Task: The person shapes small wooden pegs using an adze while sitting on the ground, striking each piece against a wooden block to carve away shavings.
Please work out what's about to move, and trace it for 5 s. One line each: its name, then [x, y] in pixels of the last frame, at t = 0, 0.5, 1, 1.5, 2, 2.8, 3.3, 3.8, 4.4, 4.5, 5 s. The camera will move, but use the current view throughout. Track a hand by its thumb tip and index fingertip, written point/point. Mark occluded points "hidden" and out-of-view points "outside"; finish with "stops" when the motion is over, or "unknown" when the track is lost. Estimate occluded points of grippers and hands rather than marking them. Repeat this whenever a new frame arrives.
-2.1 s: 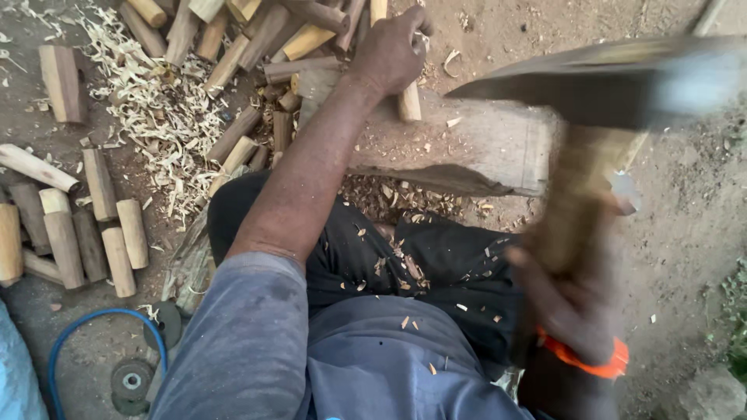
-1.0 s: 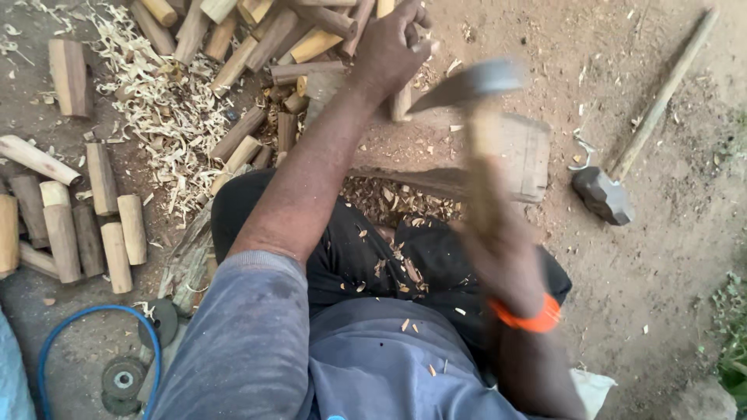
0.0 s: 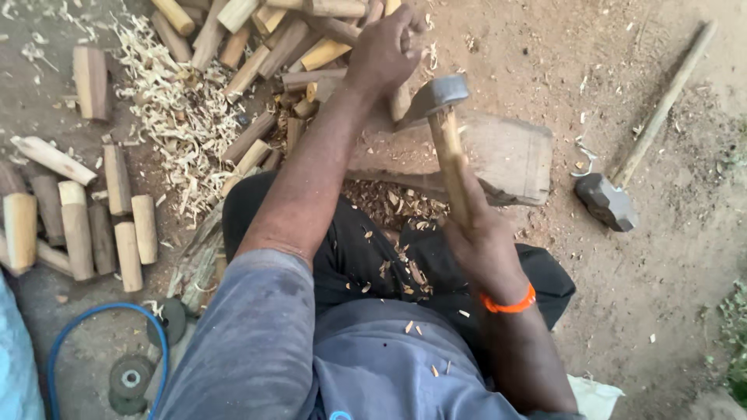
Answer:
adze with wooden handle: [453, 163] [547, 173] [557, 203] [550, 211] [561, 188] [544, 211] [552, 204] [548, 208] [548, 213] [545, 207] [554, 212]
brown wooden peg: [400, 93] [406, 101] [279, 166] [126, 245] stops
yellowish wooden peg: [246, 165] [246, 165] [246, 165] [246, 165] [246, 165] [271, 140] [292, 119] [468, 226] [465, 67] [465, 130] [489, 237]
left hand: [416, 54]/[415, 36] [424, 54]/[413, 59] [254, 15]/[237, 19] [91, 218]/[82, 212] [250, 123]/[248, 113] [273, 152]/[247, 141] [275, 112]/[260, 44] [444, 184]/[454, 72] [449, 116]/[439, 23] [437, 164]/[446, 121] [464, 257]/[481, 218]
right hand: [448, 224]/[470, 159] [511, 221]/[570, 163] [524, 239]/[568, 199] [527, 228]/[527, 247] [526, 235]/[587, 189] [518, 250]/[563, 196] [525, 246]/[571, 187] [521, 243]/[572, 186] [522, 254]/[571, 199] [522, 250]/[568, 196] [524, 251]/[583, 200]

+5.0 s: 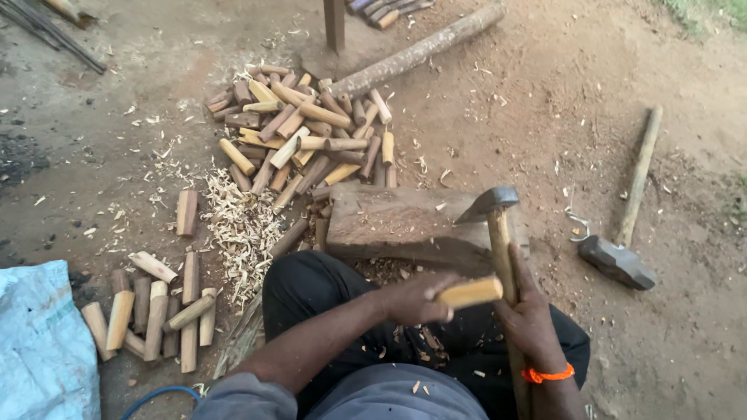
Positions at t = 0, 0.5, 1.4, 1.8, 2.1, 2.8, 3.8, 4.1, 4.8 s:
adze with wooden handle: [502, 257] [508, 269] [450, 253] [443, 255] [469, 248] [441, 257] [464, 250] [440, 260] [457, 252]
yellowish wooden peg: [469, 293] [404, 185] [407, 208] [408, 207] [409, 207] [406, 208] [402, 207] stops
left hand: [448, 311]/[461, 279] [402, 171]/[422, 170] [418, 182]/[424, 190] [417, 179]/[421, 189] [415, 179]/[420, 187] [416, 177]/[419, 186] [405, 179]/[413, 186] [409, 180]/[412, 189] [403, 175]/[408, 185]
right hand: [494, 297]/[514, 242] [494, 303]/[524, 253] [451, 296]/[456, 236] [445, 295]/[449, 237] [462, 294]/[480, 237] [443, 295]/[443, 238] [464, 301]/[473, 242] [445, 304]/[445, 244] [449, 296]/[464, 239]

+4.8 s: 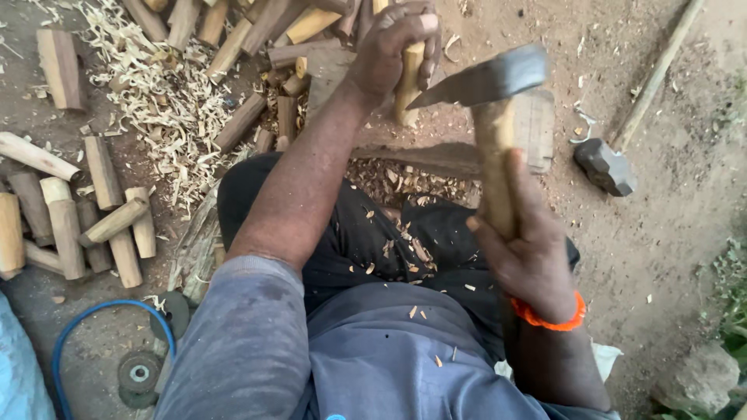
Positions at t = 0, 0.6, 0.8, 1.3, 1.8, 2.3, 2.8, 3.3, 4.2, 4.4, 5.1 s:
adze with wooden handle: [496, 166] [474, 166] [490, 178] [539, 159] [506, 157] [474, 157] [473, 164] [476, 166] [487, 157] [540, 159] [475, 168]
yellowish wooden peg: [410, 82] [411, 86] [410, 83] [418, 87] [418, 86] [422, 79] [427, 77] [424, 82] stops
left hand: [426, 25]/[429, 44] [439, 29]/[430, 42] [416, 5]/[429, 41] [440, 42]/[441, 52] [438, 37]/[438, 46] [439, 32]/[440, 41] [449, 34]/[445, 49] [442, 19]/[438, 37] [440, 37]/[443, 59] [440, 41]/[443, 57] [439, 25]/[445, 24]
right hand: [472, 219]/[513, 150] [458, 217]/[489, 151] [470, 227]/[507, 162] [506, 218]/[564, 147] [482, 218]/[525, 144] [465, 214]/[488, 145] [466, 215]/[486, 144] [466, 214]/[490, 145] [475, 212]/[505, 136] [509, 218]/[568, 145] [463, 219]/[488, 146]

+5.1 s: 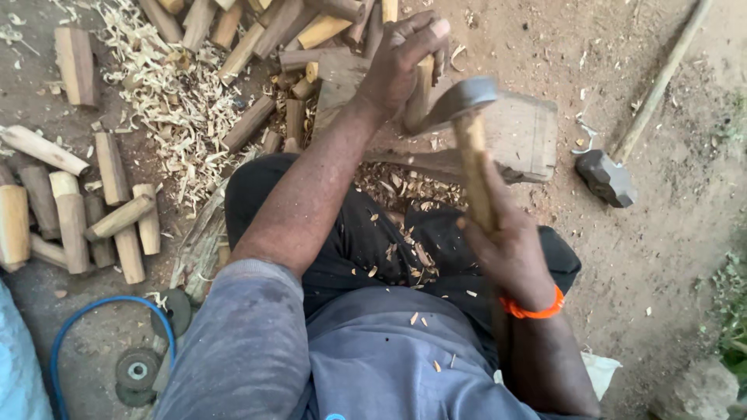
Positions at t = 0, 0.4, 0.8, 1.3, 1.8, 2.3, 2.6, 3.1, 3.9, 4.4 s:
adze with wooden handle: [475, 169] [461, 165] [461, 164] [464, 167] [479, 166] [491, 161] [478, 162] [468, 166] [474, 165] [467, 166]
left hand: [439, 29]/[445, 28] [435, 23]/[439, 43] [432, 20]/[432, 43] [434, 30]/[434, 46] [424, 17]/[431, 22] [428, 23]/[429, 38] [427, 19]/[421, 44] [421, 26]/[429, 50] [429, 25]/[430, 49] [431, 27]/[425, 66]
right hand: [463, 220]/[489, 148] [459, 217]/[477, 145] [456, 215]/[478, 147] [460, 216]/[479, 146] [465, 218]/[493, 148] [473, 219]/[507, 149] [463, 208]/[489, 139] [462, 214]/[483, 142] [462, 219]/[488, 150] [475, 222]/[509, 151]

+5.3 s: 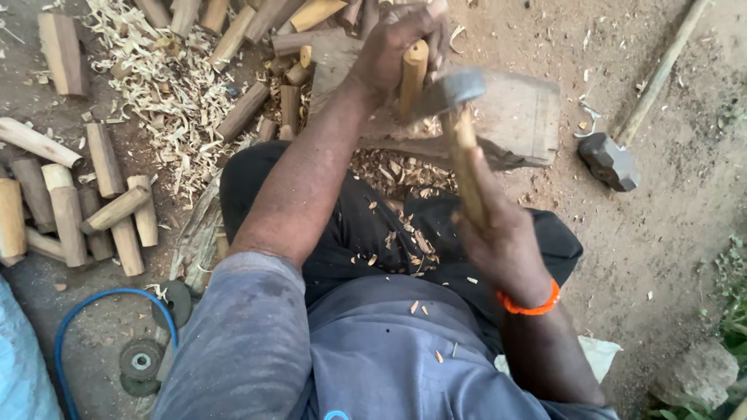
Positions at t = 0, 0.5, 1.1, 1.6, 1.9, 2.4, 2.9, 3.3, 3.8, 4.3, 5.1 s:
adze with wooden handle: [466, 163] [466, 170] [507, 166] [510, 169] [497, 163] [515, 162] [482, 166] [506, 180] [586, 169] [611, 155] [474, 143]
yellowish wooden peg: [412, 81] [420, 82] [416, 74] [409, 83] [409, 77] [404, 82] [410, 81] [423, 58] [411, 58] [411, 57] [414, 49]
left hand: [438, 15]/[435, 54] [435, 9]/[443, 43] [421, 5]/[433, 40] [426, 6]/[428, 44] [426, 2]/[438, 36] outside/[432, 33] outside/[435, 28] outside [436, 7]/outside [435, 5]/outside outside
right hand: [462, 220]/[483, 150] [468, 219]/[495, 150] [486, 220]/[525, 153] [484, 221]/[527, 155] [483, 219]/[515, 153] [492, 220]/[537, 153] [469, 221]/[500, 153] [482, 219]/[527, 160] [527, 236]/[607, 167] [540, 227]/[630, 155] [487, 196]/[519, 122]

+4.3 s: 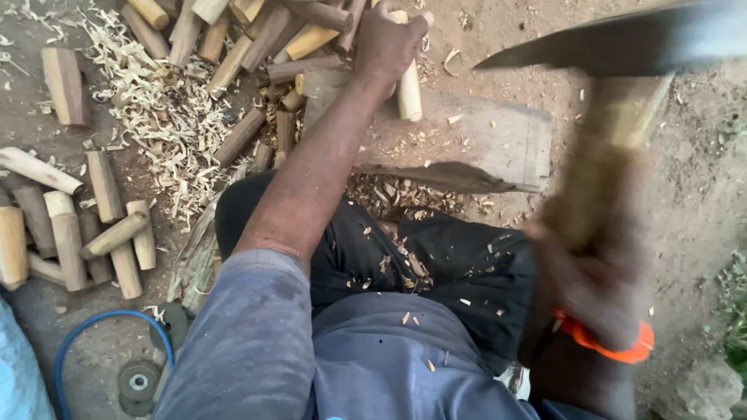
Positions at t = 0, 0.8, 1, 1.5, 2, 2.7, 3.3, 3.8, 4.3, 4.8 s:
adze with wooden handle: [598, 169] [466, 158] [562, 160] [531, 154] [480, 156] [471, 154] [551, 150] [468, 153] [514, 150] [509, 150]
left hand: [427, 23]/[409, 16] [424, 17]/[410, 10] [424, 11]/[416, 17] [414, 17]/[409, 29] outside/[406, 18] [408, 8]/[407, 19] [414, 4]/[406, 22] outside/[406, 11] [412, 12]/[403, 16] [426, 9]/[412, 8]
right hand: [532, 240]/[616, 170] [481, 209]/[508, 138] [518, 232]/[577, 161] [502, 225]/[554, 152] [468, 211]/[495, 147] [472, 210]/[489, 142] [516, 228]/[577, 154] [462, 208]/[483, 141] [477, 210]/[507, 134] [475, 201]/[505, 124]

